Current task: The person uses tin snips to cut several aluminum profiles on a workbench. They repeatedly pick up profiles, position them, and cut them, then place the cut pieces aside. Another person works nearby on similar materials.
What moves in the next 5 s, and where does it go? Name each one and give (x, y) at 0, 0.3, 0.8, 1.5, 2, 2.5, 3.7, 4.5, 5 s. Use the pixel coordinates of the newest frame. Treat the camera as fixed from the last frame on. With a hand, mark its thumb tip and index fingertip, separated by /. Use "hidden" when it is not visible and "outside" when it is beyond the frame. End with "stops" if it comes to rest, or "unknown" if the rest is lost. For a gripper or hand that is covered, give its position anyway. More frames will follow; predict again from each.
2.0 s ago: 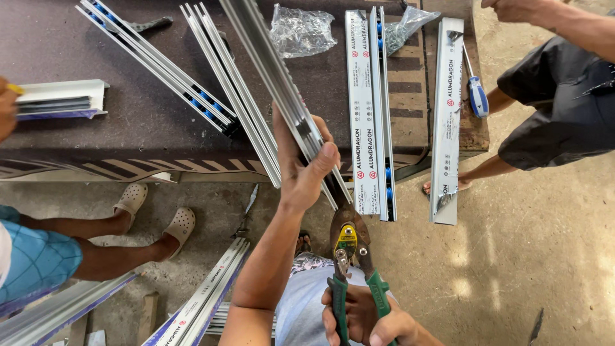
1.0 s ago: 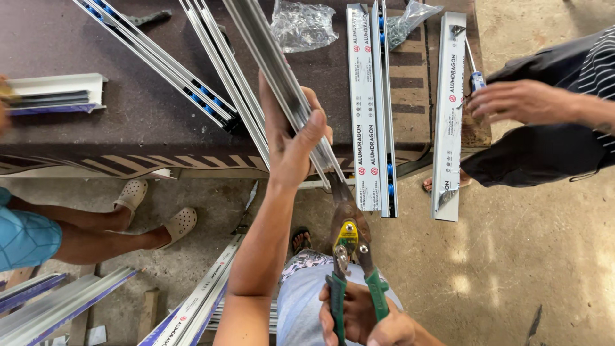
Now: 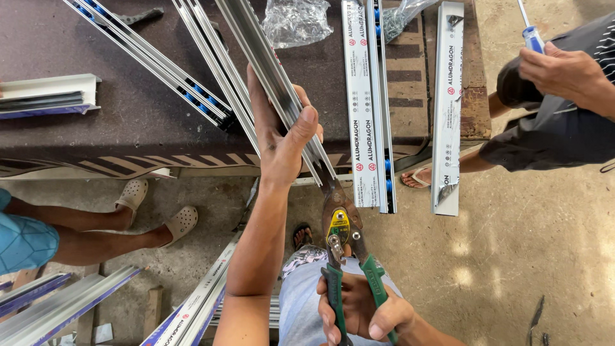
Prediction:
right hand: (381, 332)/(321, 288) (381, 329)/(322, 288) (377, 332)/(319, 286) (376, 325)/(316, 281) (374, 324)/(315, 280) (363, 323)/(319, 287) (366, 337)/(310, 285) (372, 331)/(310, 288) (379, 330)/(311, 289)

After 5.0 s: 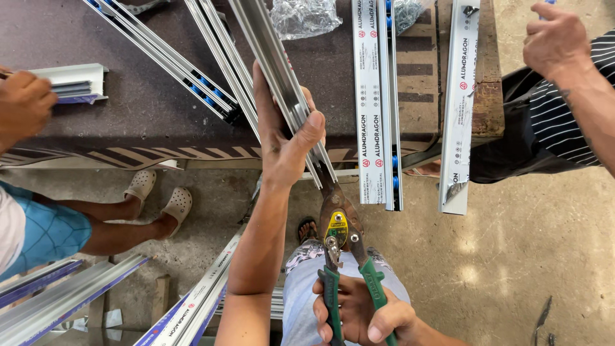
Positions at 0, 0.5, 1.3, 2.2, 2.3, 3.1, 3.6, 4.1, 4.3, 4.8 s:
green-handled tin snips: (343, 245) (347, 245) (343, 243) (342, 245) (341, 245) (345, 243) (346, 250) (360, 253) (366, 241) (370, 240)
aluminum channel profile with white label film: (273, 60) (273, 58) (270, 58) (267, 58) (267, 58) (263, 59) (267, 60) (258, 54) stops
left hand: (320, 115)/(261, 58) (324, 119)/(267, 66) (315, 115)/(259, 58) (312, 115)/(258, 59) (314, 115)/(258, 58) (315, 119)/(261, 64) (320, 124)/(269, 68) (284, 70)/(255, 38) (281, 69)/(262, 43) (281, 69)/(248, 40)
right hand: (382, 335)/(314, 290) (378, 335)/(325, 297) (379, 334)/(310, 287) (371, 331)/(313, 288) (371, 331)/(315, 288) (379, 327)/(320, 289) (369, 335)/(323, 299) (358, 328)/(333, 268) (375, 325)/(349, 258) (378, 318)/(361, 268)

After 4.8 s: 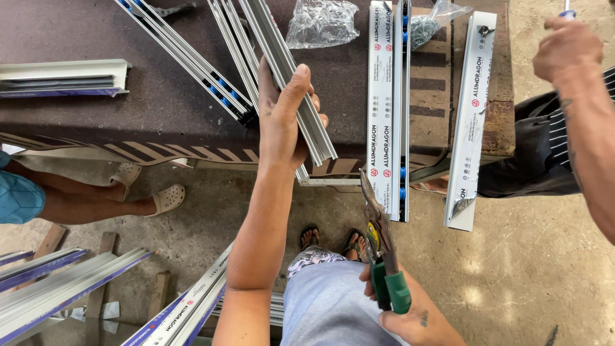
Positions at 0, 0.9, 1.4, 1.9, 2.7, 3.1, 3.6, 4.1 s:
green-handled tin snips: (381, 242) (400, 234) (397, 225) (396, 227) (370, 241) (336, 148) (294, 101) (294, 101)
aluminum channel profile with white label film: (281, 60) (232, 83) (218, 99) (201, 134) (150, 136) (239, 111) (314, 118) (402, 117)
left hand: (307, 71)/(275, 44) (322, 135)/(250, 96) (322, 152)/(243, 110) (319, 177)/(256, 133) (267, 170)/(186, 143) (295, 210)/(259, 175) (344, 210)/(323, 179) (417, 199)/(381, 163)
right hand: (385, 322)/(369, 272) (427, 291)/(443, 224) (424, 282)/(448, 215) (446, 249)/(446, 217) (412, 282)/(410, 227) (331, 186)/(353, 156) (347, 230)/(354, 194) (441, 192)/(470, 181)

